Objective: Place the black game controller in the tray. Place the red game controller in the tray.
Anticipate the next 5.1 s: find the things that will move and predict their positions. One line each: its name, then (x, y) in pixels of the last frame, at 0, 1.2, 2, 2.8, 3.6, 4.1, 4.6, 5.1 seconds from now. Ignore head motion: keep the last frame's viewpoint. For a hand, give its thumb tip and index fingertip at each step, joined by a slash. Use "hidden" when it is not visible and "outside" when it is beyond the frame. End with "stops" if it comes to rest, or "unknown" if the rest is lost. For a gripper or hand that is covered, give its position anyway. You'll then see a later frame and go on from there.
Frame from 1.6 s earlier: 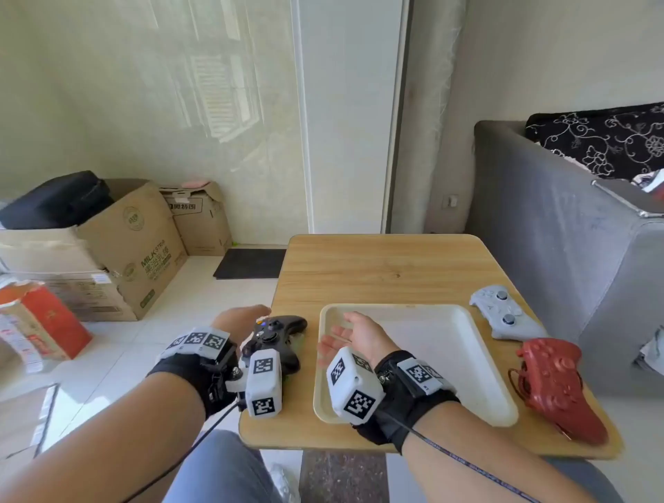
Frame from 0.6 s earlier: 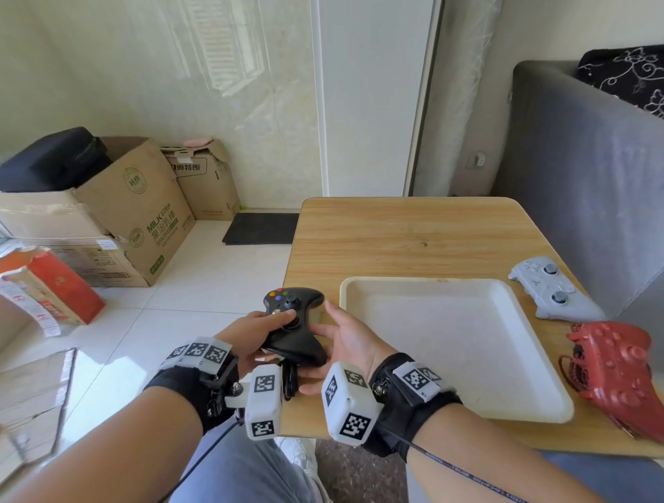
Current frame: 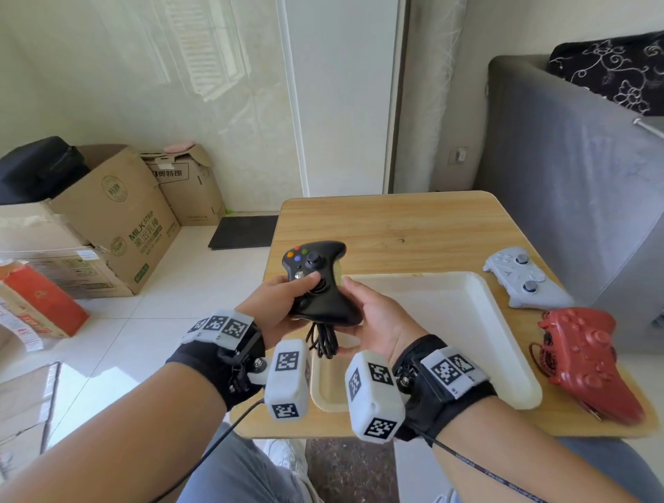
black game controller: (316, 280) (360, 316) (349, 318) hidden (363, 316) stops
red game controller: (588, 358) (588, 358) (588, 358) (588, 358) (595, 350) (606, 354) (519, 321) (438, 319)
left hand: (320, 279)/(316, 282) (348, 296)/(342, 308) (346, 302)/(323, 311) (454, 244)/(438, 247) (585, 327)/(576, 348) (593, 325)/(577, 344) (499, 294)/(493, 307) (396, 290)/(401, 304)
right hand: (339, 279)/(326, 291) (371, 313)/(358, 309) (367, 321)/(356, 311) (520, 246)/(504, 248) (610, 317)/(593, 334) (620, 307)/(577, 338) (495, 315)/(485, 319) (411, 308)/(410, 313)

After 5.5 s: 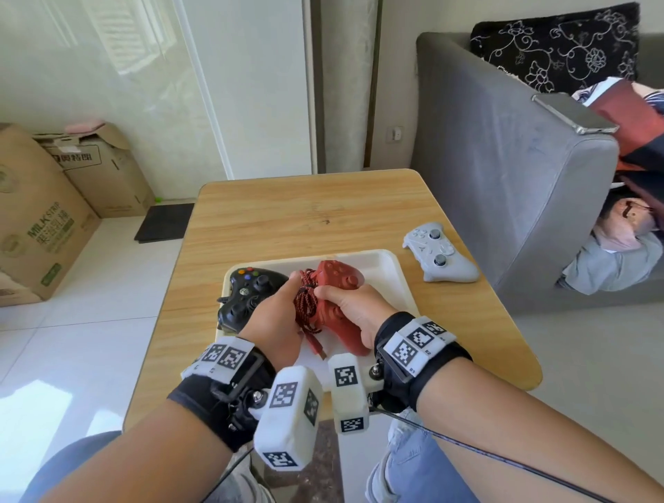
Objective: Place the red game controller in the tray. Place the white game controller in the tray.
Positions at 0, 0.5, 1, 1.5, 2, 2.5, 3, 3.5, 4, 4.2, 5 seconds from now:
red game controller: (337, 299) (323, 302) (318, 304) (335, 324) stops
white game controller: (438, 252) (438, 252) (438, 252) (438, 252) (438, 252) (437, 248) (438, 247) (382, 278) (374, 298) stops
left hand: (301, 276)/(327, 295) (277, 247)/(279, 263) (281, 253)/(287, 265) (339, 223)/(343, 229) (429, 241)/(428, 250) (430, 269)/(426, 263) (437, 267)/(415, 243) (377, 300)/(357, 273) (371, 316)/(350, 298) (370, 314)/(350, 298) (227, 295)/(208, 300)
right hand: (305, 288)/(320, 291) (293, 297)/(327, 297) (291, 301)/(319, 300) (366, 247)/(391, 245) (461, 246)/(467, 242) (450, 242)/(443, 252) (459, 240)/(448, 243) (401, 273)/(383, 280) (387, 294)/(373, 300) (388, 291)/(376, 301) (407, 271)/(408, 298)

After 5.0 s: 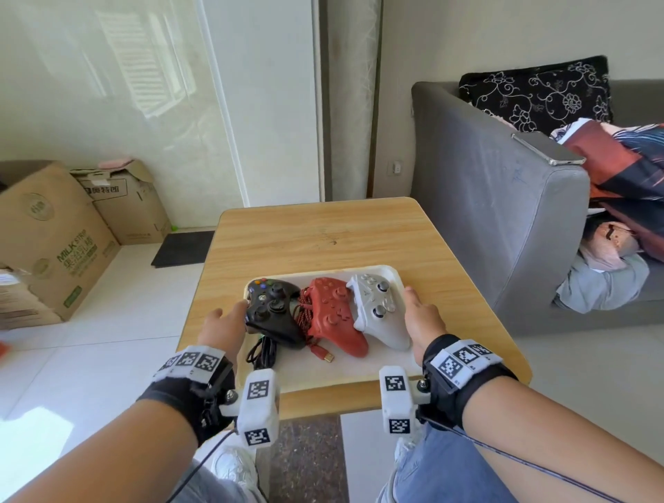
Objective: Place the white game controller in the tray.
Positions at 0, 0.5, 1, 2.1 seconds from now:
black game controller: (272, 309) (272, 309) (253, 273) (241, 220)
red game controller: (333, 313) (333, 313) (304, 270) (280, 216)
white game controller: (378, 308) (378, 308) (347, 270) (314, 223)
white plastic tray: (326, 330) (322, 323) (297, 271) (274, 211)
left hand: (250, 299)/(232, 306) (234, 335)/(231, 312) (233, 274)/(236, 291) (220, 218)/(223, 237)
right hand: (405, 279)/(408, 307) (418, 302)/(409, 320) (381, 264)/(378, 274) (339, 211)/(334, 221)

